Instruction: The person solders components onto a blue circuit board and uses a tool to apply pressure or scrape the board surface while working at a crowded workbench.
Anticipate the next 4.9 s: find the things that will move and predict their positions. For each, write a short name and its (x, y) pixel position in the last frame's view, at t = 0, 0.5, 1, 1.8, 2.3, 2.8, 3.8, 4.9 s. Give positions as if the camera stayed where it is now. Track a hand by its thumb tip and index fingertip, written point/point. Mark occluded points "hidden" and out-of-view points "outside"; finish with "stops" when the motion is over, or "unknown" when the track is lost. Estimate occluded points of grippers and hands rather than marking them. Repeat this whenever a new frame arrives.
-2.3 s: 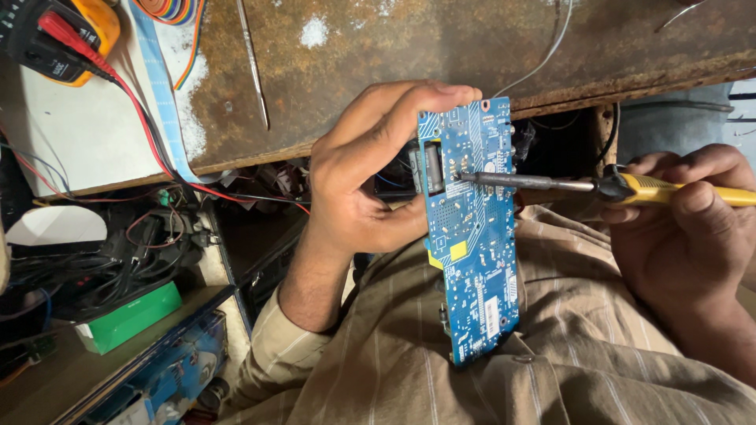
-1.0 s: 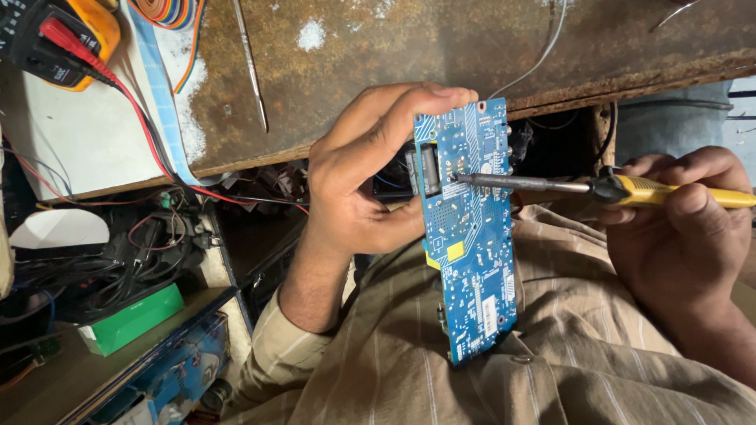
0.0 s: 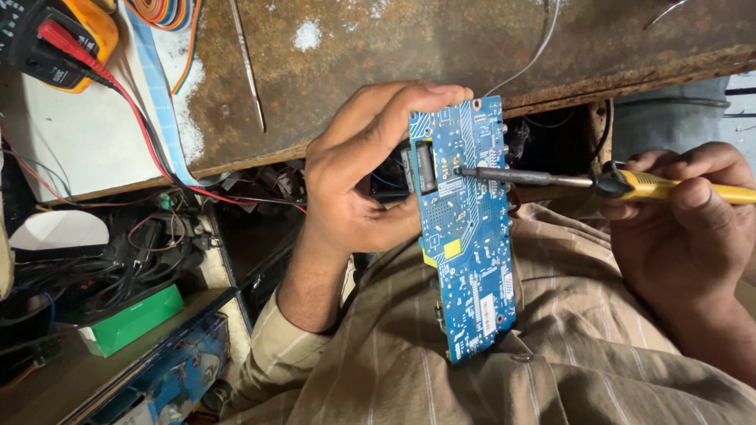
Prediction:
blue circuit board: (465, 227) (468, 223) (467, 224) (465, 226) (470, 228) (482, 242) (538, 315) (598, 325)
yellow-handled soldering iron: (618, 184) (613, 183) (614, 178) (599, 171) (600, 174) (651, 176) (723, 101) outside
left hand: (458, 177)/(445, 92) (456, 173)/(447, 82) (455, 171)/(444, 87) (452, 175)/(441, 87) (450, 177)/(441, 81) (448, 193)/(436, 148) (500, 253)/(602, 216) (544, 382)/(555, 325)
right hand: (691, 195)/(681, 197) (687, 195)/(675, 195) (689, 189)/(676, 192) (671, 172)/(650, 177) (665, 176)/(647, 179) (730, 197)/(706, 194) (579, 295)/(717, 220) (638, 418)/outside

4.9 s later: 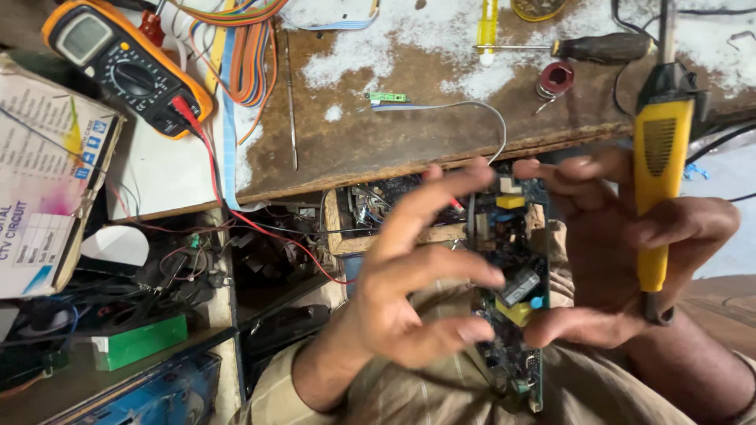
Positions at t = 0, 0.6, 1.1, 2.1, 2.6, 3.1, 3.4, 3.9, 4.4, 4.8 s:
blue circuit board: (514, 277) (498, 285) (486, 280) (471, 284) (442, 266) (420, 261) (419, 259) (422, 254) (432, 251) (447, 248)
yellow-handled soldering iron: (663, 124) (635, 130) (604, 115) (557, 114) (480, 104) (457, 98) (418, 103) (655, 50) (648, 42) (620, 230)
thin metal spatula tool: (292, 100) (300, 108) (336, 141) (396, 208) (355, 226) (311, 217) (304, 202) (306, 188) (320, 194) (326, 204)
left hand: (484, 325)/(489, 281) (297, 151)/(277, 157) (403, 212)/(387, 188) (450, 238)/(438, 206) (403, 221)/(402, 204) (374, 220)/(377, 203) (369, 207)/(368, 192) (363, 201)/(365, 182) (365, 201)/(369, 188) (395, 202)/(408, 185)
right hand: (545, 344)/(652, 224) (541, 331)/(631, 228) (509, 285)/(586, 193) (486, 299)/(547, 209) (426, 272)/(473, 186) (398, 287)/(445, 198) (402, 266)/(419, 185) (702, 81)/(700, 57) (695, 132)/(676, 124) (656, 246)/(625, 226)

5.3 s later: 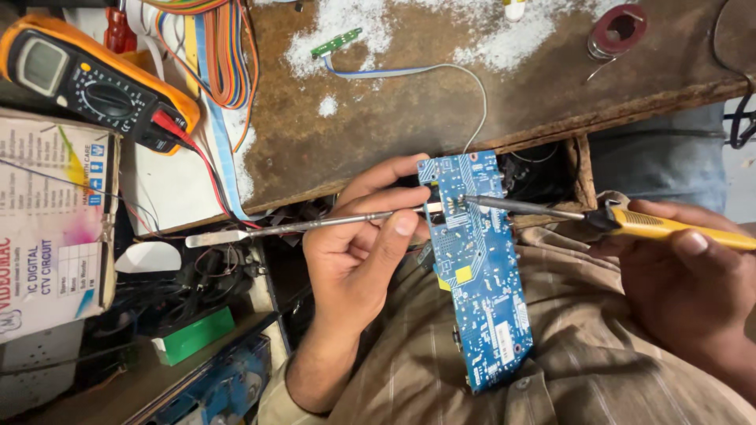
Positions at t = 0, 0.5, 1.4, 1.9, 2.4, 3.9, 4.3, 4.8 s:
blue circuit board: (477, 267) (480, 259) (475, 258) (479, 257) (468, 259) (473, 260) (470, 259) (465, 251)
yellow-handled soldering iron: (617, 221) (599, 217) (590, 215) (592, 216) (575, 219) (575, 220) (571, 220) (566, 217)
thin metal spatula tool: (321, 223) (305, 221) (324, 207) (319, 218) (327, 201) (299, 253) (299, 250) (309, 238)
left hand: (407, 215)/(412, 238) (406, 215)/(417, 198) (401, 208)/(413, 196) (414, 214)/(414, 196) (392, 202)/(390, 155) (411, 223)/(397, 164) (409, 220)/(397, 166) (399, 214)/(386, 174)
right hand: (693, 243)/(649, 220) (676, 229)/(634, 218) (663, 218)/(614, 214) (667, 223)/(617, 215) (652, 229)/(612, 220) (646, 223)/(604, 215) (644, 221)/(601, 214) (639, 219)/(593, 211)

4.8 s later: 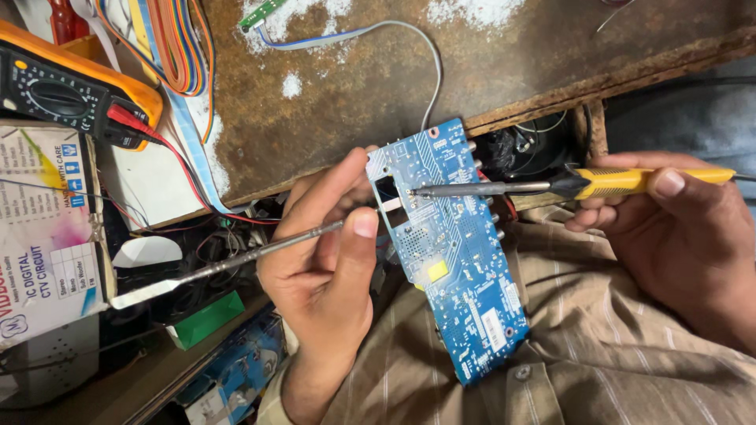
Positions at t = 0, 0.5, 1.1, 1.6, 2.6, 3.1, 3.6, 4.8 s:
blue circuit board: (448, 248) (447, 248) (456, 259) (456, 257) (469, 261) (477, 257) (475, 247) (500, 252)
thin metal spatula tool: (269, 249) (260, 237) (247, 235) (253, 208) (255, 247) (260, 244) (281, 247) (324, 256)
left hand: (369, 212)/(353, 167) (354, 215)/(349, 183) (364, 208)/(344, 170) (327, 203)/(349, 180) (355, 204)/(354, 160) (367, 217)/(368, 203) (338, 221)/(364, 199) (434, 205)/(426, 178)

